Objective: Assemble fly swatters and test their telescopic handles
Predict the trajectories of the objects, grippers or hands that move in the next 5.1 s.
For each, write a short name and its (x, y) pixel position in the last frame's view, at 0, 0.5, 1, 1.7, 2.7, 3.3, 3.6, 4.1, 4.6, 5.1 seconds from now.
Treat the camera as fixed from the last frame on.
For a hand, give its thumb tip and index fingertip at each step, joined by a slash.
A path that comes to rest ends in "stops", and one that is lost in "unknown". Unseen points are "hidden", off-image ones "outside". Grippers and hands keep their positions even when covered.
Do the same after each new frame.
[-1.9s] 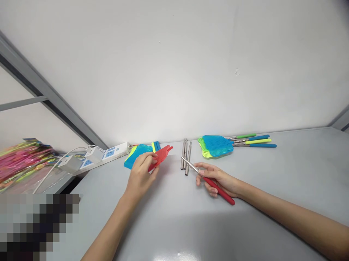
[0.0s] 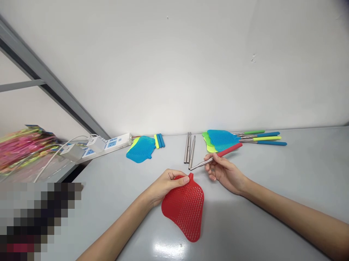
red mesh fly swatter head: (184, 207) (184, 208) (182, 217) (181, 219) (189, 189) (187, 193) (187, 193) (187, 192) (180, 181) (174, 176)
telescopic metal handle with red grip: (216, 157) (217, 158) (215, 160) (214, 159) (238, 155) (236, 162) (237, 163) (237, 162) (230, 151) (228, 152)
left hand: (190, 179)/(190, 186) (189, 179)/(189, 187) (193, 186)/(188, 197) (194, 187)/(189, 198) (181, 169)/(190, 169) (182, 171)/(189, 174) (182, 172)/(189, 174) (183, 171)/(190, 174) (175, 162)/(185, 162) (167, 158)/(173, 160)
right hand: (214, 154)/(205, 160) (214, 155)/(208, 162) (211, 159)/(207, 170) (209, 156)/(203, 168) (248, 133)/(261, 146) (245, 142)/(257, 156) (246, 142)/(257, 157) (246, 141)/(257, 157) (240, 132)/(247, 141) (219, 145)/(213, 153)

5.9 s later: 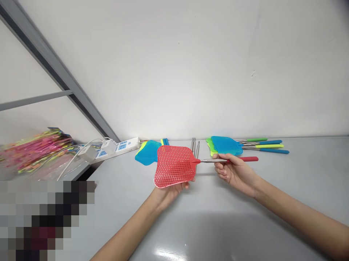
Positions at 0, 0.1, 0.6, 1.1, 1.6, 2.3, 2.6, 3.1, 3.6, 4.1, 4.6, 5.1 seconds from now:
red mesh fly swatter head: (175, 166) (174, 167) (165, 181) (169, 183) (174, 189) (175, 186) (175, 185) (171, 182) (166, 188) (167, 186) (168, 192) (167, 193)
telescopic metal handle with red grip: (229, 160) (228, 161) (223, 174) (230, 183) (234, 186) (234, 185) (234, 185) (232, 181) (228, 184) (230, 185) (228, 183) (230, 186)
left hand: (184, 171)/(188, 168) (190, 173)/(194, 168) (191, 171)/(195, 182) (197, 176)/(197, 197) (202, 182)/(207, 201) (201, 179)/(201, 204) (200, 177)/(200, 202) (199, 176)/(197, 194) (193, 175)/(203, 195) (201, 178)/(205, 200) (202, 178)/(203, 200) (200, 180)/(203, 204)
right hand: (220, 155)/(215, 157) (219, 156)/(214, 158) (211, 168)/(204, 171) (207, 177)/(208, 186) (205, 180)/(211, 198) (203, 182)/(215, 194) (203, 180)/(216, 192) (206, 178)/(218, 190) (205, 181)/(214, 196) (204, 181)/(214, 197) (204, 182)/(216, 193) (204, 183)/(213, 202)

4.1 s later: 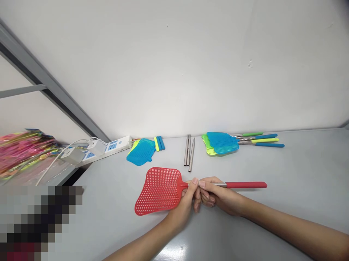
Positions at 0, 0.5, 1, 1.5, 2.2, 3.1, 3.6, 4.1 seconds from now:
red mesh fly swatter head: (160, 190) (161, 195) (160, 197) (161, 194) (159, 187) (158, 186) (156, 184) (153, 185)
left hand: (196, 179)/(201, 202) (197, 178)/(198, 201) (196, 181)/(198, 206) (196, 179)/(193, 201) (194, 176)/(188, 195) (193, 174)/(187, 195) (191, 173)/(184, 192) (189, 173)/(181, 192)
right hand: (200, 182)/(210, 198) (200, 183)/(212, 194) (199, 184)/(209, 203) (200, 182)/(215, 192) (202, 179)/(218, 188) (205, 178)/(220, 188) stops

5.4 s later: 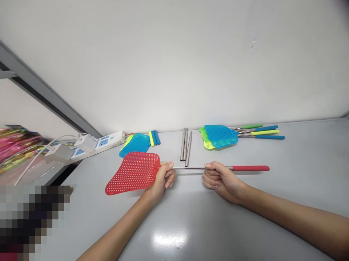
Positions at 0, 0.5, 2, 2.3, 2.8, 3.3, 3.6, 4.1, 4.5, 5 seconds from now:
red mesh fly swatter head: (134, 173) (132, 171) (129, 167) (130, 168) (128, 169) (117, 183) (116, 187) (124, 181) (125, 176) (127, 171)
telescopic metal handle with red grip: (216, 168) (215, 168) (214, 165) (218, 168) (217, 168) (211, 174) (211, 175) (211, 172) (209, 169) (210, 166)
left hand: (172, 163)/(163, 180) (170, 162)/(160, 179) (155, 154)/(166, 165) (160, 156)/(173, 162) (168, 160)/(182, 168) (189, 170)/(194, 189) (196, 168)/(204, 197) (199, 168)/(204, 192) (198, 165)/(201, 186) (196, 162)/(194, 181)
right hand: (205, 166)/(221, 175) (205, 165)/(221, 175) (207, 162)/(218, 174) (205, 164)/(217, 177) (203, 164)/(216, 179) (200, 168)/(213, 184) (201, 169)/(213, 186) (200, 167)/(214, 181) (199, 165)/(213, 177) (201, 164)/(217, 172)

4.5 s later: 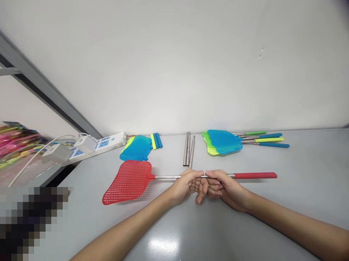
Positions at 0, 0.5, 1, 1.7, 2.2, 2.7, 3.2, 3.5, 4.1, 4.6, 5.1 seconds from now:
red mesh fly swatter head: (129, 181) (131, 175) (131, 173) (131, 171) (129, 173) (130, 173) (122, 179) (118, 182) (116, 183) (117, 183) (119, 182)
left hand: (204, 172)/(207, 194) (202, 169)/(200, 189) (199, 167)/(193, 185) (196, 166)/(189, 183) (193, 167)/(184, 183) (192, 167)/(183, 183) (201, 174)/(193, 189) (206, 178)/(205, 194) (205, 176)/(204, 198) (204, 175)/(200, 193) (203, 176)/(200, 192)
right hand: (206, 172)/(219, 185) (207, 171)/(224, 180) (208, 168)/(225, 177) (210, 168)/(226, 176) (212, 169)/(229, 177) (215, 169)/(231, 177) (210, 173)/(217, 191) (208, 177)/(213, 196) (207, 178)/(213, 194) stops

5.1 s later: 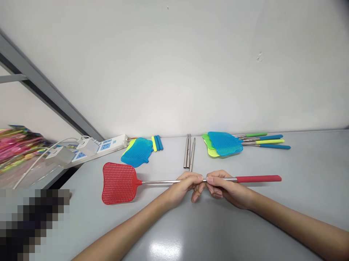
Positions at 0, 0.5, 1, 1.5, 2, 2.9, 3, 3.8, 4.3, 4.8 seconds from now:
red mesh fly swatter head: (120, 183) (119, 184) (118, 186) (119, 186) (120, 185) (123, 181) (123, 180) (123, 178) (118, 189) (115, 192)
telescopic metal handle with red grip: (212, 181) (211, 179) (209, 179) (209, 179) (209, 178) (209, 175) (209, 175) (211, 175) (231, 192) (229, 183)
left hand: (203, 178)/(200, 194) (199, 169)/(205, 195) (199, 168)/(206, 195) (195, 165)/(209, 195) (195, 165)/(209, 195) (202, 170)/(194, 185) (202, 170)/(193, 183) (198, 167)/(188, 181) (199, 178)/(188, 195) (194, 171)/(186, 189)
right hand: (206, 178)/(215, 194) (209, 173)/(214, 195) (207, 173)/(213, 193) (207, 173)/(215, 193) (207, 173)/(214, 192) (208, 173)/(221, 181) (207, 172)/(222, 180) (209, 171)/(225, 181) (239, 188)/(258, 202) (243, 178)/(261, 192)

